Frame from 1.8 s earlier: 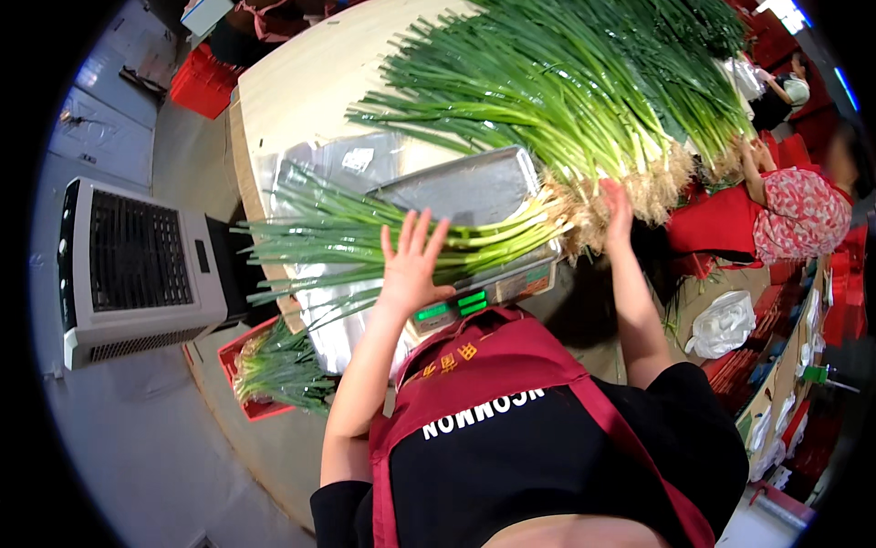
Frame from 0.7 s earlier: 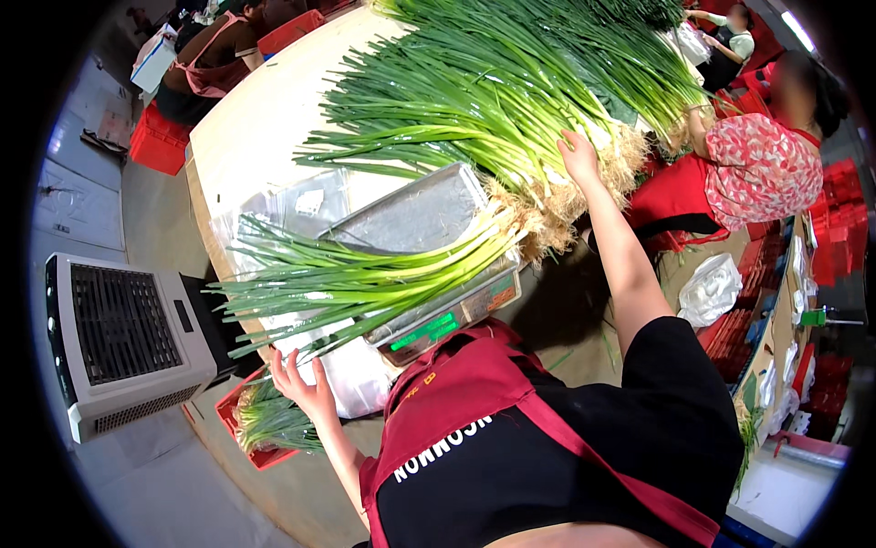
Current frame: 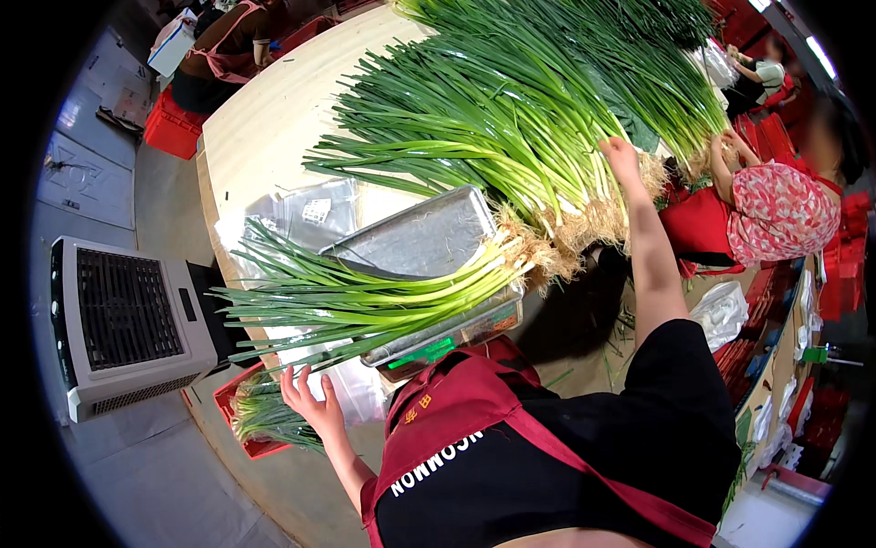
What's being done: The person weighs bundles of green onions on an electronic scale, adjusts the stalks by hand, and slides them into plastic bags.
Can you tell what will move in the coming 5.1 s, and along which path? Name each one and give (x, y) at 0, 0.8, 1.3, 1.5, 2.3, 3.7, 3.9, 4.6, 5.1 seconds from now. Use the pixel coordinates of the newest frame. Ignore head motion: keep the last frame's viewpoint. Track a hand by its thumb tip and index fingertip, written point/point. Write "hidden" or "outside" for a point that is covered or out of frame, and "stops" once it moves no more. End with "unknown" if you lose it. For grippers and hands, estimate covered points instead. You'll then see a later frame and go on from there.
few green onion stalks: hidden hidden hidden hidden hidden (596, 115) (616, 103) (609, 113) (674, 50)
left hand: (324, 379)/(308, 370) (333, 377)/(321, 367) (335, 376)/(324, 367) (338, 376)/(327, 366) (343, 379)/(331, 369) (331, 370)/(321, 359) unknown
right hand: (600, 146)/(608, 143) (598, 152)/(601, 150) (603, 153)/(600, 146) (610, 115)/(609, 112) (604, 135)/(608, 136) (603, 153)/(608, 147) (634, 136)/(640, 134) (650, 192)/(647, 202) (668, 175)/(652, 149)

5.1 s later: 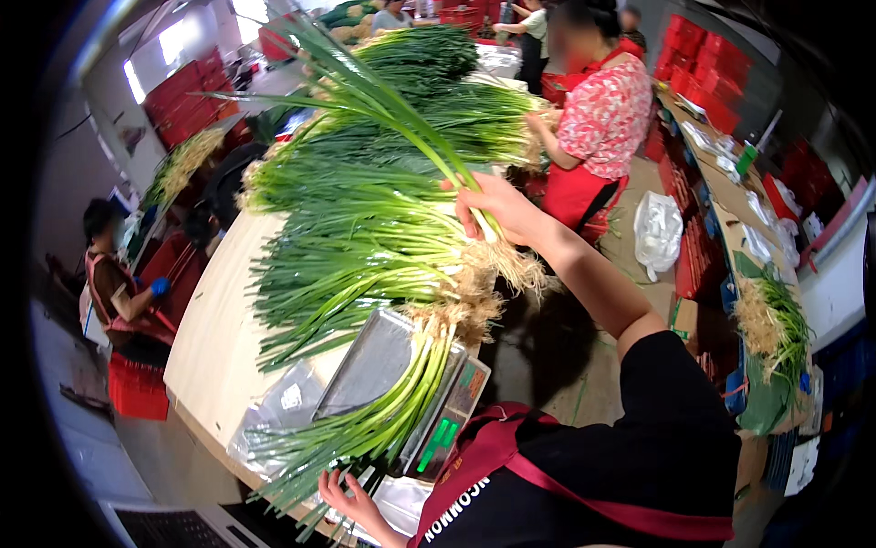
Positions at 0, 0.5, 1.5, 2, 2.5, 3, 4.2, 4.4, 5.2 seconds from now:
few green onion stalks: (404, 123) (415, 239) (376, 402) hidden hidden hidden hidden hidden hidden
single green onion stalk: hidden hidden hidden (372, 399) (342, 359) (390, 217) hidden hidden hidden
left hand: (348, 479)/(338, 476) (362, 515)/(352, 513) (360, 544)/(350, 544) (359, 524)/(348, 524) (364, 529)/(353, 528) (362, 527)/(352, 526) (424, 418)/(394, 384) (422, 418)/(393, 385) (403, 404)/(393, 381)
right hand: (459, 197)/(443, 191) (460, 275)/(465, 280) (432, 320)/(424, 313) (416, 349)/(407, 342) (397, 329)/(393, 323) (429, 229)/(430, 210) (437, 372)/(408, 372) (436, 328)/(428, 297) (448, 377)/(443, 369)

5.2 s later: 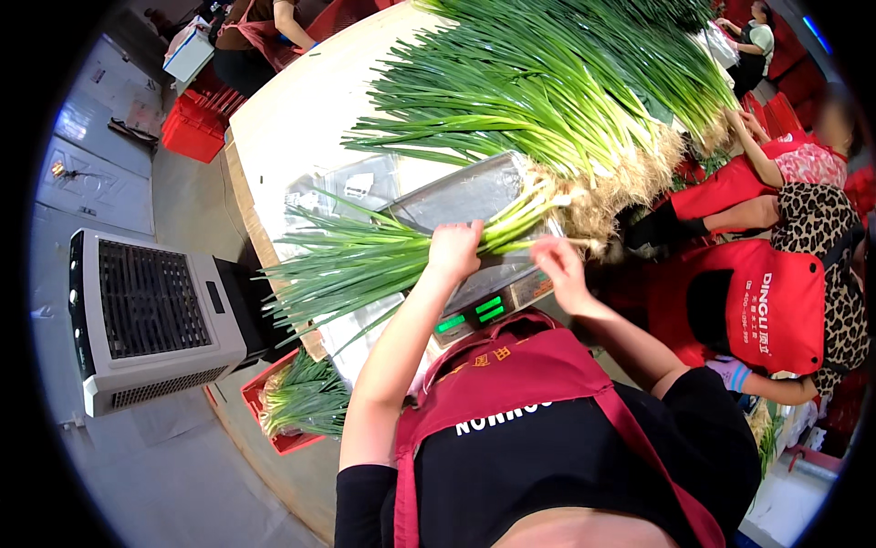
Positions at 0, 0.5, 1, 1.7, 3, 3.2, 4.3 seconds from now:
bundle of green onions: (431, 249) (446, 226) (573, 97) (624, 379) (537, 355) (541, 355) (533, 358)
left hand: (469, 257)/(475, 229) (503, 203)/(505, 167) (312, 208)/(265, 168) (404, 323)/(381, 287) (401, 354)/(400, 351) stops
right hand: (538, 260)/(537, 250) (544, 154)/(523, 153) (808, 81)/(785, 47) (737, 351)/(750, 230) (528, 364)/(527, 326) (534, 364)/(531, 328) (528, 370)/(519, 331)

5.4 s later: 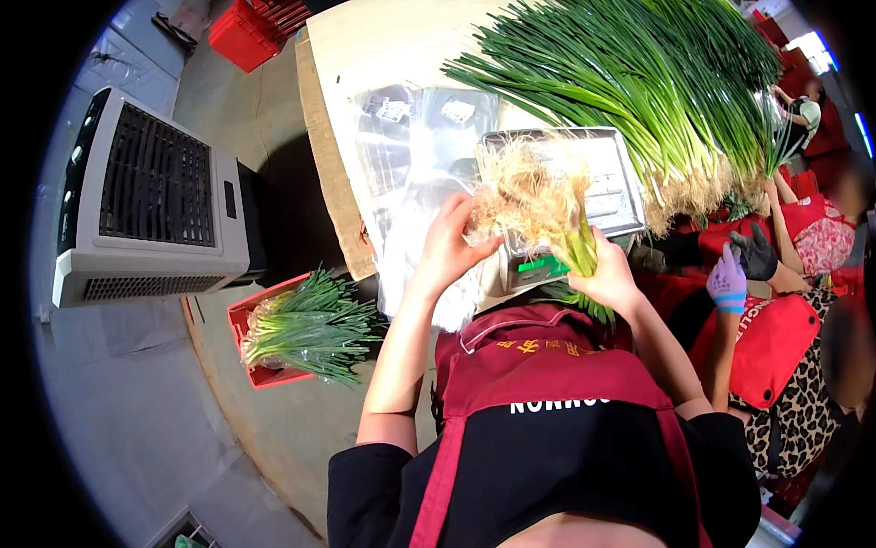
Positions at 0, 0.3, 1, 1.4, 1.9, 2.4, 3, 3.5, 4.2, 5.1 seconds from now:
bundle of green onions: (586, 267) (554, 272) (552, 248) (558, 219) (551, 183) (494, 162) (388, 177) (363, 209) (333, 268) (264, 291)
clear plastic bag: (438, 253) (437, 255) (446, 226) (448, 168) (486, 147) (416, 106) (283, 151) (284, 224) (292, 279) (303, 342)
left hand: (491, 237)/(491, 199) (486, 241)/(478, 188) (534, 282)/(550, 252) (461, 207)/(452, 201) (547, 255)/(554, 255) (554, 206)/(543, 168) (390, 189)/(405, 161) (250, 273)/(264, 267) (274, 311)/(291, 319) (222, 334)/(238, 346)
right hand: (573, 273)/(580, 237) (553, 286)/(555, 256) (549, 268)/(543, 235) (552, 245)/(528, 217) (540, 198)/(512, 144) (467, 141)/(463, 64) (473, 249)/(426, 160) (358, 259)/(349, 254) (259, 284)/(282, 302) (220, 320)/(244, 325)

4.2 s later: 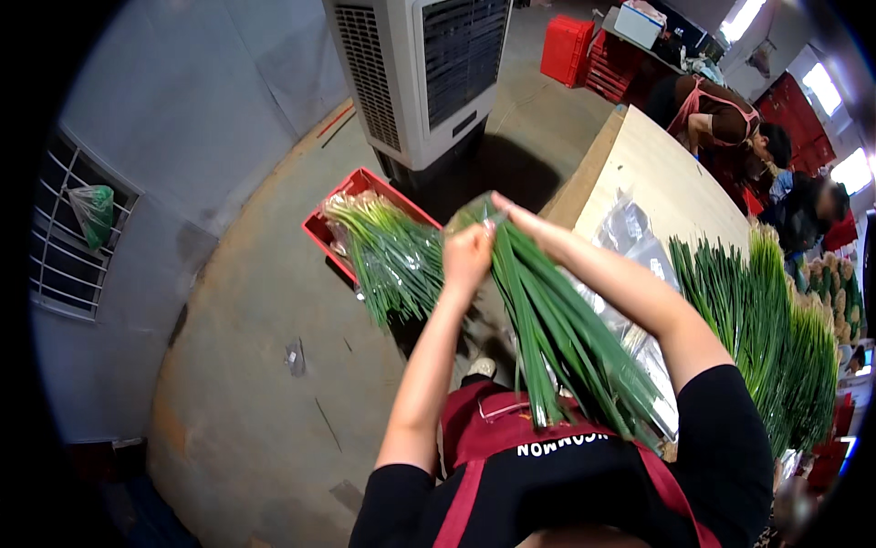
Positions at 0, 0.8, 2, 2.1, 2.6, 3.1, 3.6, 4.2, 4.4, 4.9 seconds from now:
bundle of green onions: (504, 253) (457, 200) (419, 198) (412, 197) (429, 245) (406, 250) (337, 158) (393, 250) stops
clear plastic bag: (475, 222) (428, 256) (412, 261) (416, 261) (444, 289) (430, 291) (333, 194) (378, 229) stops
left hand: (491, 225)/(484, 243) (432, 179)/(428, 200) (356, 155)/(369, 160) (353, 167)/(368, 172) (402, 222)/(408, 244) (363, 200)/(377, 198) (350, 161)/(350, 176) (473, 307)/(469, 300) (491, 306)/(491, 299) (506, 308)/(506, 305)
right hand: (493, 199)/(484, 227) (499, 182)/(478, 203) (466, 232)/(457, 220) (476, 237)/(476, 226) (496, 264)/(498, 258) (516, 303)/(509, 276) (565, 332)/(563, 323) (571, 346)/(567, 338) (639, 331)/(638, 325) (711, 408)/(727, 407)

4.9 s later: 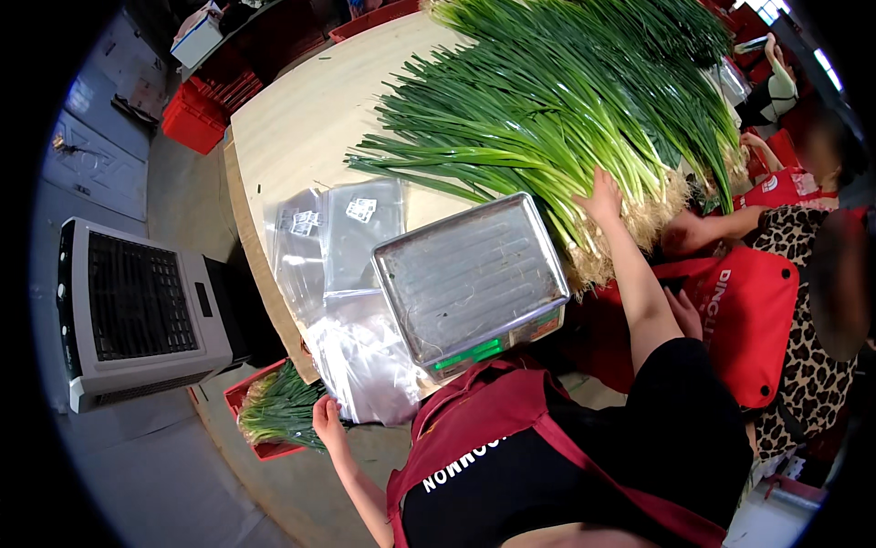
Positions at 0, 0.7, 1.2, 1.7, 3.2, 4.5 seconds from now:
handful of green onions: (534, 144) (534, 144) (521, 146) (542, 118) (531, 157) (519, 161)
left hand: (330, 402)/(330, 396) (345, 388)/(344, 383) (350, 394)/(350, 390) (354, 378)/(355, 372) (363, 380)/(363, 374) (364, 366)/(350, 359)
right hand: (580, 193)/(594, 170) (567, 180)/(591, 149) (562, 211)/(573, 172) (571, 178)/(587, 149) (555, 225)/(559, 211) (561, 204)/(563, 193)

